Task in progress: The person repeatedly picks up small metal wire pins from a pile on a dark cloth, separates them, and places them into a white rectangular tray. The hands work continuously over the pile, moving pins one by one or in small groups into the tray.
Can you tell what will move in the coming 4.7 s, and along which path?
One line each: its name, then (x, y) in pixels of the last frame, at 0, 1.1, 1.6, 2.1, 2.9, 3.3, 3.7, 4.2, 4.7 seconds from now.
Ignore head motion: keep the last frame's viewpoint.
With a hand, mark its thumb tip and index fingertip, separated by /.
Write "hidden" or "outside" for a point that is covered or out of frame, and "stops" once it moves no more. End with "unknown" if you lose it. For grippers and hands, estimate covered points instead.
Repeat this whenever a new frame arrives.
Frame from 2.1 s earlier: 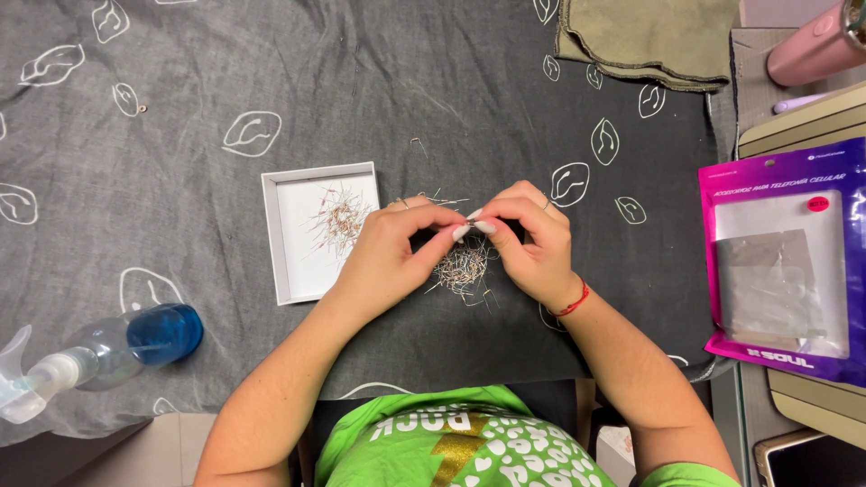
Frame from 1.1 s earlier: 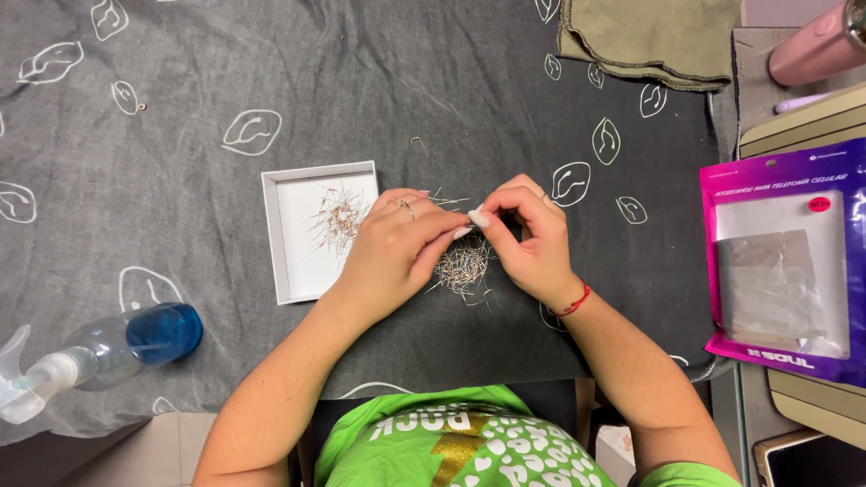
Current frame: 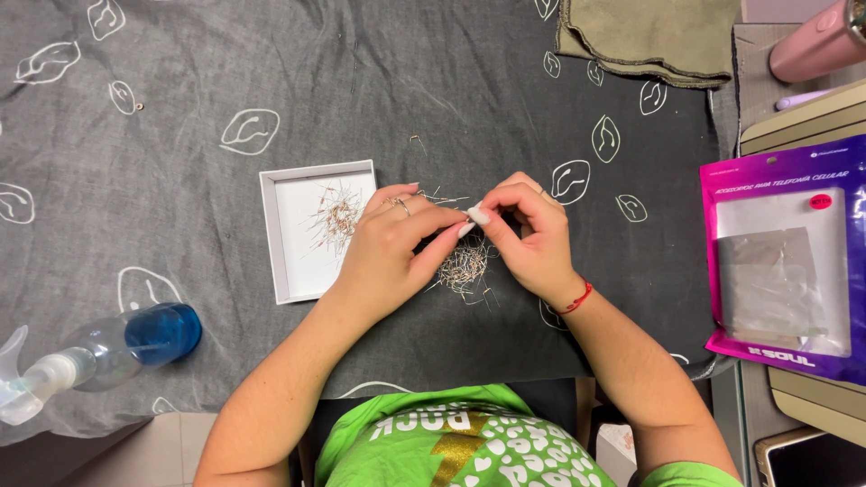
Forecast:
thin metal wire pin: (470, 219) (468, 208) (468, 215) (468, 212) (468, 218) (468, 222) (474, 213) (483, 194) (458, 202)
small metal wire pin: (470, 222) (467, 211) (465, 218) (464, 218) (467, 223) (467, 228) (446, 225) (351, 216) hidden
left hand: (463, 230)/(467, 219) (466, 228)/(459, 205) (457, 224)/(460, 215) (454, 221)/(458, 213) (456, 227)/(462, 221) (460, 230)/(465, 226) (431, 228)/(438, 225) (338, 225)/(341, 216) (345, 229)/(337, 236)
right hand: (475, 209)/(480, 210) (480, 206)/(484, 208) (477, 208)/(473, 216) (481, 203)/(478, 211) (476, 210)/(476, 209) (476, 214)/(478, 214) (488, 207)/(488, 211) (495, 192)/(497, 194) (476, 205)/(478, 199)

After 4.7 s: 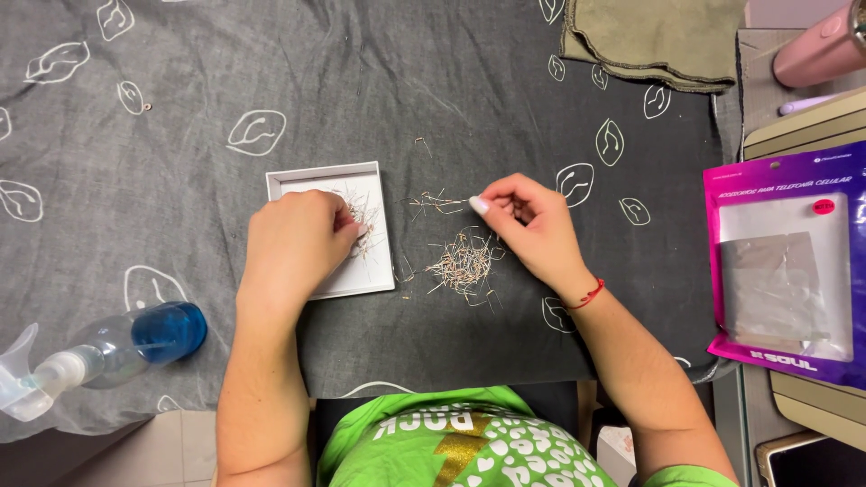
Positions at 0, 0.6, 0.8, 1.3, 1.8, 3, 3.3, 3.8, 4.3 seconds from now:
left hand: (349, 228)/(341, 235) (403, 223)/(395, 175) (402, 225)/(399, 178) (417, 213)/(411, 182) (458, 244)/(456, 217) (461, 241)/(463, 236) (459, 240)/(462, 234) (458, 235)/(461, 230) (456, 227)/(460, 222)
right hand: (480, 205)/(481, 199) (465, 244)/(466, 231) (466, 245)/(468, 230) (471, 237)/(473, 230) (474, 224)/(474, 215) (480, 221)/(476, 221) (481, 216)/(471, 217) (482, 217)/(471, 221) (481, 225)/(471, 228)

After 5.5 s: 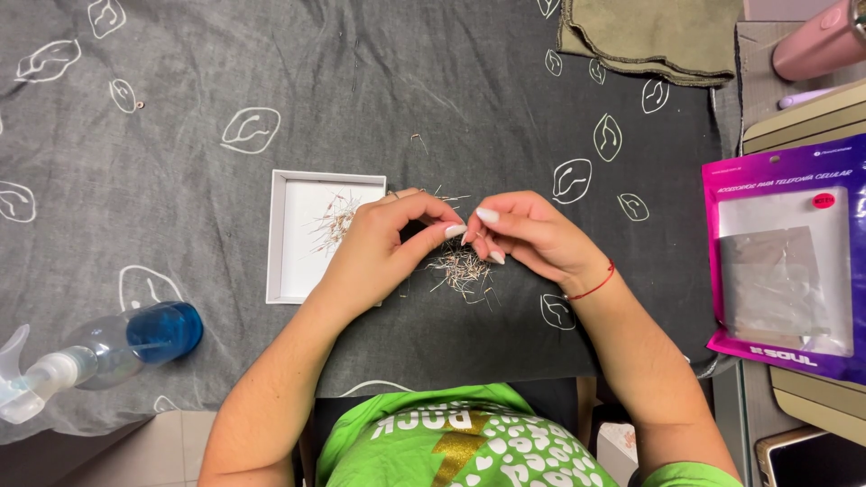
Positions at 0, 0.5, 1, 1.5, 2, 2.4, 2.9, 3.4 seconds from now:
right hand: (484, 213)/(470, 232) (488, 212)/(473, 232) (480, 208)/(473, 212) stops

